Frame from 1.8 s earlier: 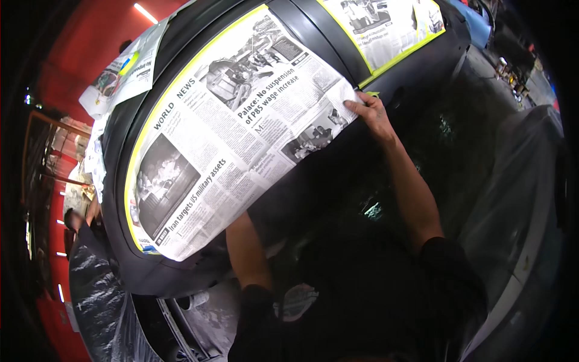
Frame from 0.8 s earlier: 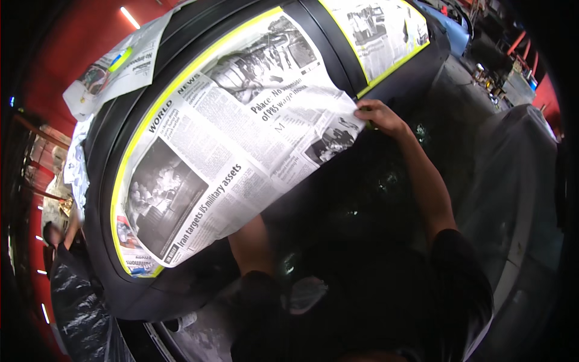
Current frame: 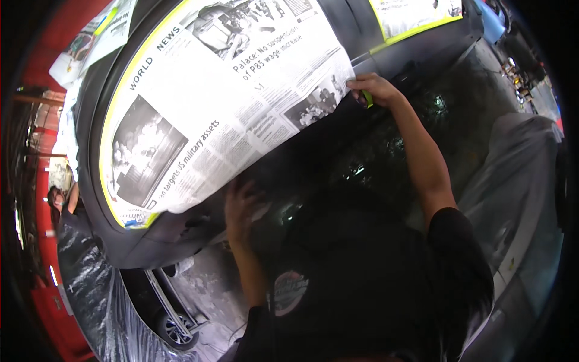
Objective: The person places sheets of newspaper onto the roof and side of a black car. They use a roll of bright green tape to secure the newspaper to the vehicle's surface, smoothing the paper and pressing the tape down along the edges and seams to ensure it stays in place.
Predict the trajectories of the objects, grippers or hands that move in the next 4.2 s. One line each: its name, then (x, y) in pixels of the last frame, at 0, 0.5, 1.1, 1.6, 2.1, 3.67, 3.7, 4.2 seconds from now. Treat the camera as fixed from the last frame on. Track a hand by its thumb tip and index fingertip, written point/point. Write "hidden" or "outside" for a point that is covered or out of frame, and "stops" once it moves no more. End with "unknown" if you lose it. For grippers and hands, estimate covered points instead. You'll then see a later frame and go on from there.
World News newspaper sheet: (226, 101) (241, 75) (215, 87) (219, 91) (222, 78) (225, 82) (223, 82) (219, 82)
roll of bright green tape: (365, 99) (384, 69) (358, 75) (360, 76) (357, 79) (374, 60) (371, 60) (369, 61)
left hand: (245, 195)/(236, 174) (278, 118)/(285, 101) (193, 189)/(182, 195) (174, 190)/(178, 191) (176, 195)/(178, 188) (180, 184)/(179, 186) stops
right hand: (349, 83)/(348, 89) (369, 86)/(369, 89) (347, 62)/(346, 63) (346, 63)/(345, 62) (346, 65)/(345, 67) (337, 62)/(342, 64) stops

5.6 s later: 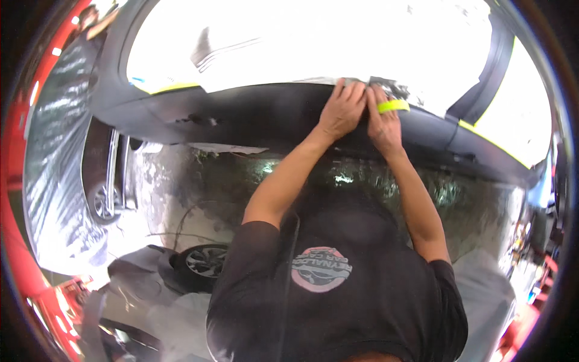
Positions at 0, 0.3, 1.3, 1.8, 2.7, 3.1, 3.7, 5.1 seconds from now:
World News newspaper sheet: (330, 36) (331, 34) (343, 28) (355, 25) (359, 27) (352, 20) (355, 19) (327, 38)
roll of bright green tape: (393, 107) (397, 107) (384, 105) (432, 125) (419, 143) (413, 129) (420, 134) (419, 117)
short strip of green tape: hidden hidden hidden hidden hidden hidden (413, 119) (402, 103)
left hand: (362, 106)/(363, 89) (273, 92)/(262, 73) (356, 106)/(366, 91) (381, 105)/(394, 94) (411, 110)/(414, 105) (412, 117)/(410, 115) (409, 114)/(406, 109) (334, 98)/(344, 86)
right hand: (376, 111)/(370, 89) (382, 113)/(374, 91) (367, 114)/(367, 92) (412, 124)/(423, 106) (425, 151)/(432, 131) (419, 139)/(425, 121) (414, 128)/(413, 124) (409, 109)/(408, 109)

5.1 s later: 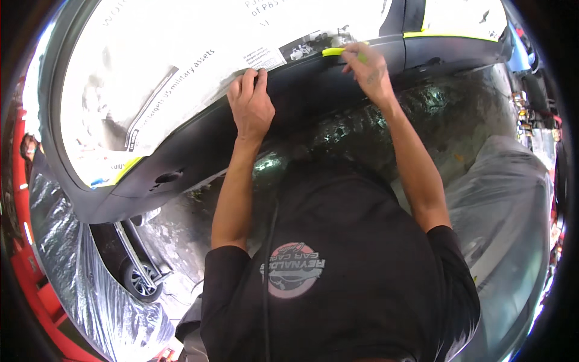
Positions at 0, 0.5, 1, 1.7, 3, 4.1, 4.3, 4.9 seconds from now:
World News newspaper sheet: (217, 41) (217, 42) (219, 44) (219, 51) (233, 43) stops
roll of bright green tape: (358, 56) (306, 61) (314, 56) (315, 51) (260, 121) (240, 158) (228, 156) (205, 189)
short strip of green tape: (333, 52) (277, 66) stops
left hand: (263, 89)/(265, 72) (272, 75)/(264, 72) (274, 70)/(270, 71) (272, 76)/(271, 71) (276, 141)/(266, 129) (234, 172)/(228, 157) (225, 171)/(216, 160) (177, 177)/(179, 176)
right hand: (343, 54)/(342, 54) (291, 64)/(294, 67) (292, 66)/(300, 65) (305, 73)/(285, 62) (290, 117)/(280, 106) (260, 152)/(251, 154) (242, 161)/(239, 160) (188, 176)/(194, 165)

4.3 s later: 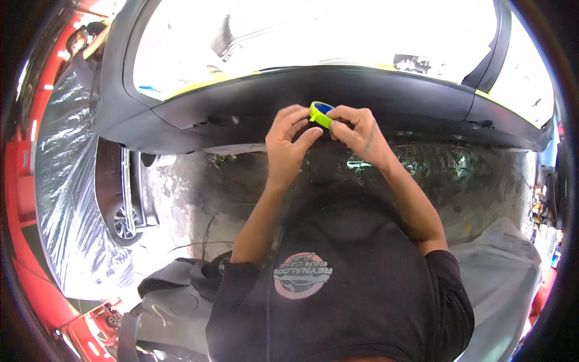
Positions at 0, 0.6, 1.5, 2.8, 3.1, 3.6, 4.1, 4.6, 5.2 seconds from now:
roll of bright green tape: (323, 114) (272, 140) (273, 92) (290, 90) (292, 96) (376, 85) (455, 113) (471, 123) (461, 107)
short strip of green tape: hidden (250, 115) (246, 74) (249, 71) (245, 75) stops
left hand: (314, 126)/(310, 113) (250, 116)/(250, 116) (247, 66)/(239, 70) (238, 68)/(233, 69) (278, 103)/(282, 88) (374, 110)/(381, 98) (450, 132)/(456, 125) (463, 122)/(466, 116) (463, 102)/(464, 99)
right hand: (335, 124)/(328, 124) (263, 119)/(270, 114) (260, 74)/(265, 72) (274, 70)/(289, 75) (299, 98)/(294, 89) (392, 112)/(396, 101) (462, 131)/(469, 129) (491, 139)/(488, 128) (468, 120)/(462, 115)

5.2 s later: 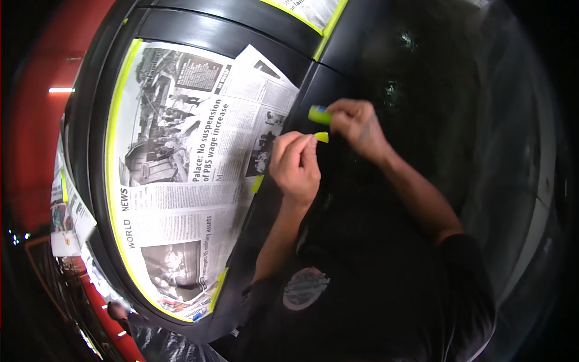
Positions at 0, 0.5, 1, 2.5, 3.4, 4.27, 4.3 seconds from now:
World News newspaper sheet: (192, 176) (192, 176) (172, 174) (191, 180) (180, 173) stops
roll of bright green tape: (320, 115) (329, 133) (312, 112) (303, 121) stops
short strip of green tape: (321, 137) (309, 113) (296, 77) (290, 76) (288, 74) (283, 79) (282, 79)
left hand: (308, 135)/(304, 135) (303, 113)/(300, 110) (261, 86)/(271, 65) (269, 80)/(272, 74) (267, 72)/(264, 75) (264, 86)/(259, 87) (264, 86)/(260, 87)
right hand: (338, 115)/(331, 114) (316, 118)/(312, 119) (305, 98)/(301, 79) (295, 98)/(293, 80) (292, 93)/(290, 78) (290, 103)/(291, 82) (290, 103)/(291, 81)

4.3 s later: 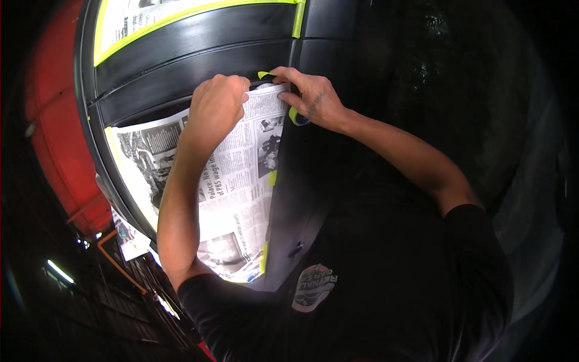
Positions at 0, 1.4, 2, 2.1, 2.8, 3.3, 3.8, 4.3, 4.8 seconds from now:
World News newspaper sheet: (208, 176) (189, 174) (192, 171) (192, 171) (188, 171) (188, 175) (195, 184) (202, 185) (204, 185)
roll of bright green tape: (299, 115) (299, 115) (307, 119) (305, 119) (300, 121) (301, 131) (306, 123) (278, 130) (282, 121)
short strip of green tape: (264, 74) (272, 65) (284, 64) (285, 62) (280, 68) (278, 71) (277, 68) (248, 94) (255, 89)
left hand: (243, 95)/(240, 97) (261, 93)/(263, 92) (263, 94)/(271, 84) (263, 94)/(271, 83) (269, 93)/(271, 85) (275, 93)/(273, 89) (225, 116)/(211, 106) (231, 103)/(217, 101) (235, 102)/(215, 99)
right hand: (282, 96)/(275, 74) (286, 88)/(283, 65) (290, 90)/(292, 65) (289, 88)/(293, 64) (289, 88)/(290, 68) (290, 96)/(287, 70) (287, 90)/(284, 69) (254, 100)/(254, 94) (258, 90)/(263, 93)

